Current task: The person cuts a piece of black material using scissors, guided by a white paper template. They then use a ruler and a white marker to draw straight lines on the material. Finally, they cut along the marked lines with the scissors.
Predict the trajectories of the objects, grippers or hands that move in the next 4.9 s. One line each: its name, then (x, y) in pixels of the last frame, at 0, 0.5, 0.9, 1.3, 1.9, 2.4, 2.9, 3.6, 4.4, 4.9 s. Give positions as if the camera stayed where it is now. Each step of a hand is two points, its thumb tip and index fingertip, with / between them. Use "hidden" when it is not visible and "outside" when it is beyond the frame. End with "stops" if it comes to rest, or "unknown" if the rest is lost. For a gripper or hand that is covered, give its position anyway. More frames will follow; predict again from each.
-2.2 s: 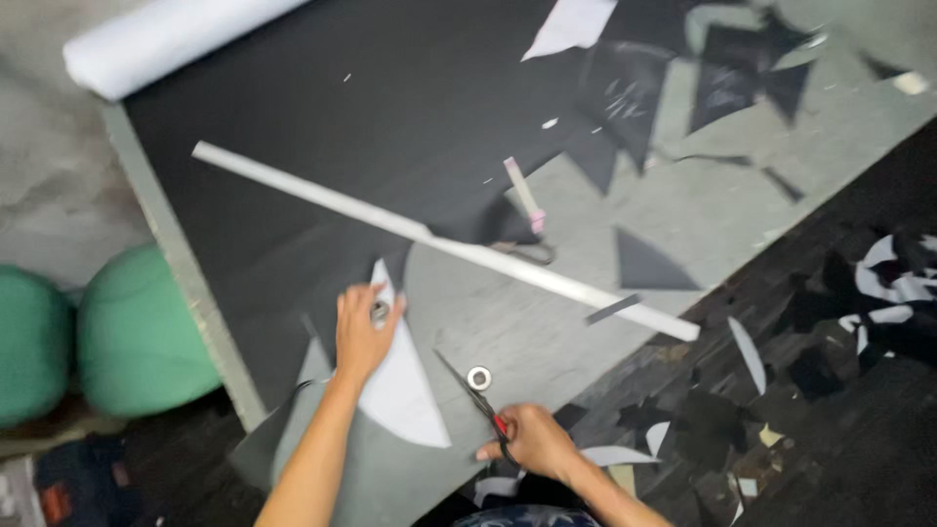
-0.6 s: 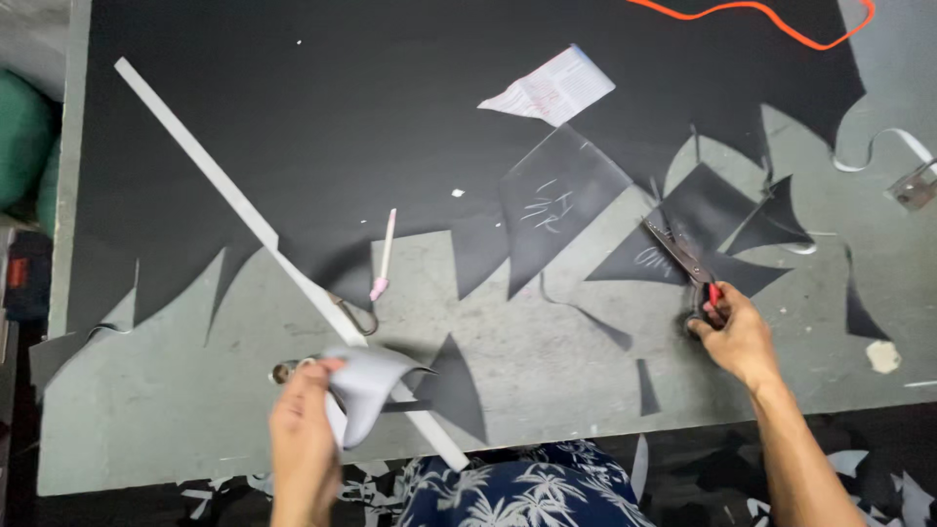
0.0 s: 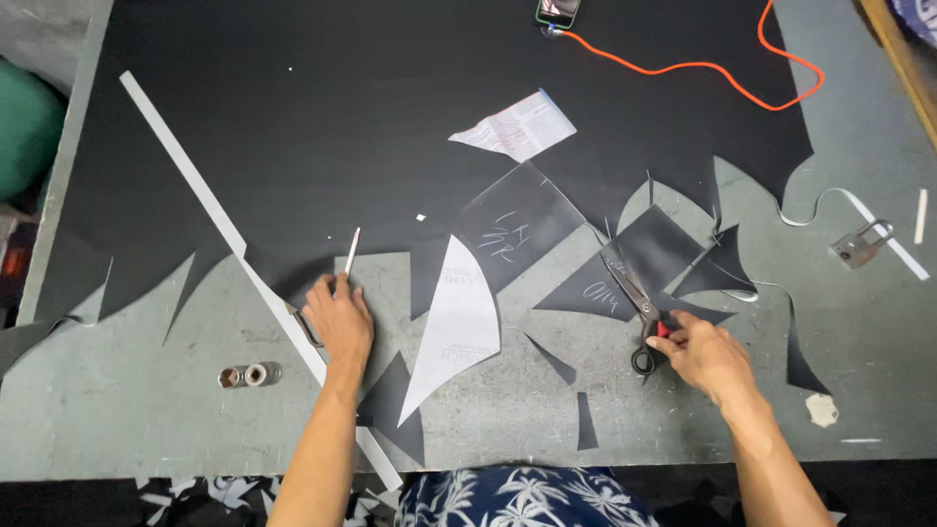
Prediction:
white marker pen: (350, 255) (459, 293) (549, 324) (543, 351) (571, 384) (571, 373) (511, 380) (507, 384) (663, 348) (657, 312)
curved black piece with white backing: (457, 322) (463, 306) (458, 322) (456, 316) (464, 321) (409, 356) (395, 349) (395, 349) (401, 362) (410, 344)
left hand: (356, 286)/(340, 265) (449, 347)/(448, 334) (457, 410)/(457, 396) (456, 393)/(442, 367) (477, 379)/(472, 376) (394, 377)/(388, 384) (448, 403)/(441, 358) (457, 406)/(459, 345) (387, 356)/(359, 328) (385, 345)/(378, 333)
right hand: (651, 341)/(675, 312) (520, 338)/(521, 312) (548, 330)/(531, 336) (538, 349)/(546, 314) (566, 379)/(557, 355) (542, 351)/(534, 372) (475, 381)/(469, 368) (478, 380)/(472, 365) (631, 327)/(635, 309) (624, 312)/(638, 281)

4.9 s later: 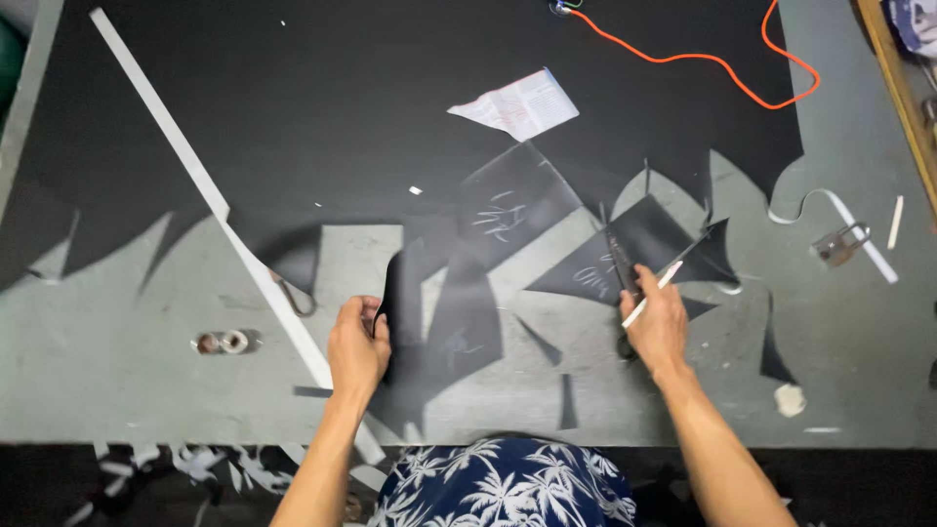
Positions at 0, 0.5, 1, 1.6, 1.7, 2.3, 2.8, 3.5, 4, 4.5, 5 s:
red and black handled scissors: (627, 281) (770, 291) (780, 305) stops
white marker pen: (651, 294) (808, 301) (718, 231) (708, 250) (714, 255) (686, 373) (838, 384) (922, 368) outside hidden hidden
curved black piece with white backing: (406, 315) (507, 325) (485, 324) (496, 322) (498, 322) (496, 333) (563, 298) (778, 392) hidden hidden hidden
curved black piece with white backing: (463, 325) (472, 283) (457, 280) (471, 280) (475, 277) (465, 292) (521, 274) (772, 305) hidden hidden hidden
tapered black piece with white lettering: (611, 256) (611, 256) (611, 249) (610, 257) (614, 260) (603, 326) (732, 369) (821, 361) (826, 392) hidden hidden
left hand: (380, 315)/(373, 302) (480, 322)/(433, 302) (473, 336)/(427, 310) (477, 338)/(467, 325) (476, 336)/(469, 319) (478, 354)/(471, 334) (540, 297)/(526, 266) (762, 356)/(762, 323) (876, 405)/(853, 349) (811, 429)/(821, 413) (599, 381)/(601, 364)
right hand: (622, 292)/(638, 262) (770, 306)/(783, 275) (679, 234)/(699, 201) (668, 262)/(692, 219) (671, 269)/(699, 220) (656, 372)/(670, 349) (783, 383)/(790, 355) (863, 368)/(872, 324) (927, 407)/(901, 378) outside outside

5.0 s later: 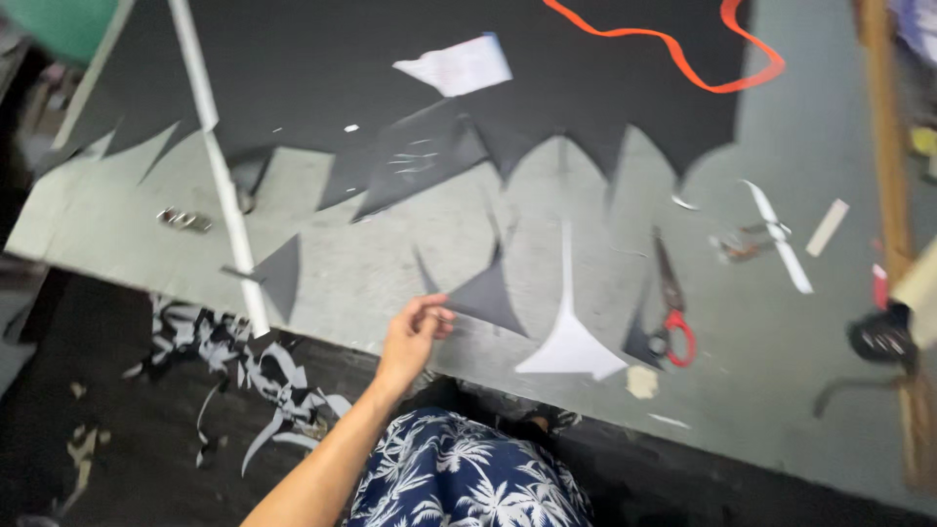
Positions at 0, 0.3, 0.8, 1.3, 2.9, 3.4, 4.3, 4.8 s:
white marker pen: hidden hidden (249, 303) (268, 280) (472, 102) (490, 108) (452, 106) (416, 143)
long white ruler strip: (214, 154) (214, 154) (167, 137) (157, 99) outside stops
metal socket with wide opening: (170, 218) (170, 218) (156, 215) (173, 216) (229, 86) stops
metal socket with square hole: (195, 222) (195, 222) (181, 221) (185, 211) (240, 73) stops
printed paper template: (460, 67) (460, 67) (460, 67) (460, 67) (460, 67) (460, 67) (447, 116) (430, 133)
large black material sheet: (381, 66) (381, 66) (381, 66) (381, 66) (353, 135) (382, 133) (381, 137) (362, 118)
left hand: (438, 310)/(449, 298) (301, 289)/(302, 273) (188, 219)/(146, 190) (186, 207)/(179, 201) (189, 108)/(170, 84) (170, 135)/(155, 113) (190, 174)/(201, 158) (213, 146)/(209, 129)
right hand: (911, 317)/(923, 313) (794, 388)/(819, 391) (225, 321)/(248, 282) (247, 281)/(265, 262) (470, 79)/(487, 60) (479, 94)/(498, 75) (436, 91)/(447, 74) (395, 129)/(408, 112)

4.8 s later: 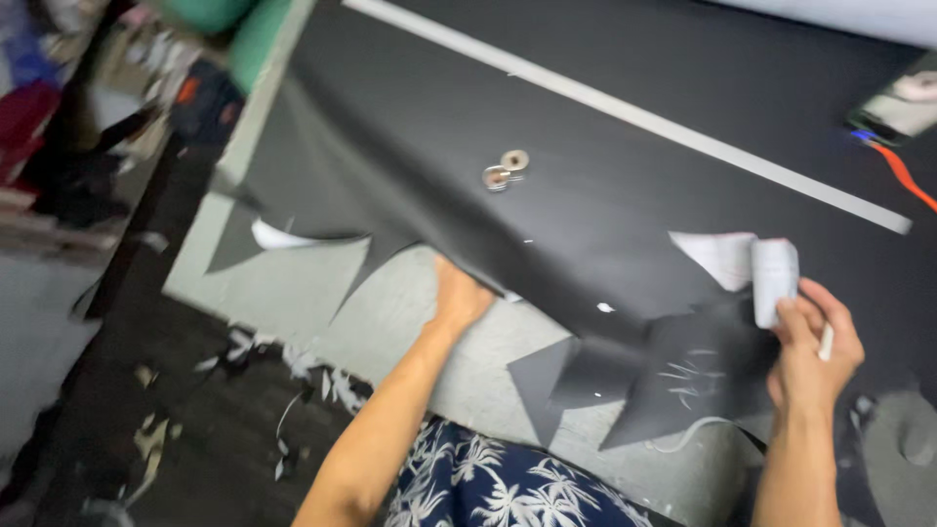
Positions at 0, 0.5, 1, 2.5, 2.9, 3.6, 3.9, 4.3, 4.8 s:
white marker pen: (827, 340) (661, 322) (341, 196) (246, 207) (263, 196) (226, 241) (223, 242) (234, 236) (237, 239)
printed paper template: (747, 268) (572, 278) (256, 185) (224, 133) (223, 133) (238, 174) stops
large black material sheet: (586, 190) (552, 193) stops
left hand: (501, 271)/(500, 248) (433, 338)/(435, 307) (258, 313)/(265, 304) (252, 152)/(257, 137) (262, 149)/(269, 102) (240, 213)/(261, 150) (231, 212)/(259, 149) (231, 215)/(260, 147) (235, 220)/(267, 151)
right hand: (779, 302)/(800, 281) (617, 296)/(626, 270) (310, 199)/(317, 175) (243, 193)/(233, 165) (252, 184)/(261, 154) (218, 237)/(211, 219) (198, 233)/(214, 226) (211, 229)/(230, 204) (205, 239)/(236, 207)

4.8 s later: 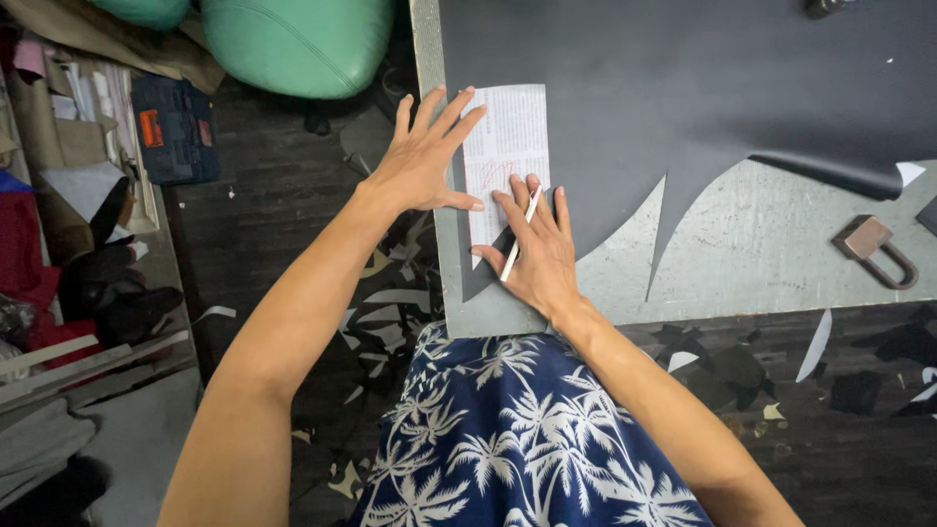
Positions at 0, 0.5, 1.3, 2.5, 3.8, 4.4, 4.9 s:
white marker pen: (521, 233) (521, 234) (522, 236) (520, 238) (547, 202) (883, 16) (684, 133)
metal socket with wide opening: (823, 6) (823, 6) (823, 6) (823, 6) (823, 6) outside (620, 125)
long-shackle padlock: (874, 250) (874, 250) (874, 250) (874, 250) (507, 190) (504, 162) (504, 162)
right hand: (475, 253)/(499, 194) (475, 254)/(499, 194) (475, 255)/(502, 195) (479, 255)/(504, 197) (519, 208)/(522, 176) outside (625, 133)/(638, 113)

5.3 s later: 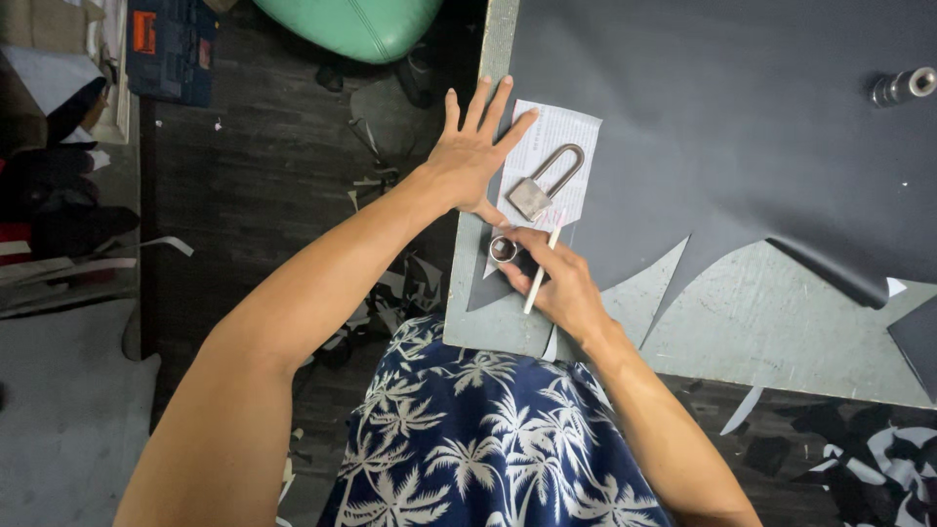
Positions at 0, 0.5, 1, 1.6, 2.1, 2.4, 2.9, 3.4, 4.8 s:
white marker pen: (542, 269) (797, 186) outside (607, 146) (630, 134) (625, 129) (623, 127) (752, 96) (896, 94)
long white ruler strip: outside outside outside outside outside outside outside outside (740, 101)
metal socket with square hole: (908, 85) (908, 85) outside (567, 139) (540, 137) (540, 137) (540, 137) (540, 137) hidden
printed paper template: (546, 171) (543, 174) (540, 196) (540, 196) (539, 194) (539, 196) (533, 198) (507, 187) (507, 187)
left hand: (496, 233)/(534, 105) (495, 237)/(529, 112) (507, 191)/(530, 129) (508, 136)/(526, 122) (525, 127)/(518, 119) (526, 125)/(519, 114) (520, 122)/(517, 116) (505, 112)/(508, 100) (568, 131)/(498, 109)
right hand: (504, 268)/(511, 232) (737, 159)/(762, 137) (922, 76)/outside (559, 158)/(566, 113) (581, 146)/(593, 106) (584, 131)/(590, 103) (579, 126)/(588, 98) (716, 77)/(731, 56) (822, 103)/(842, 83)

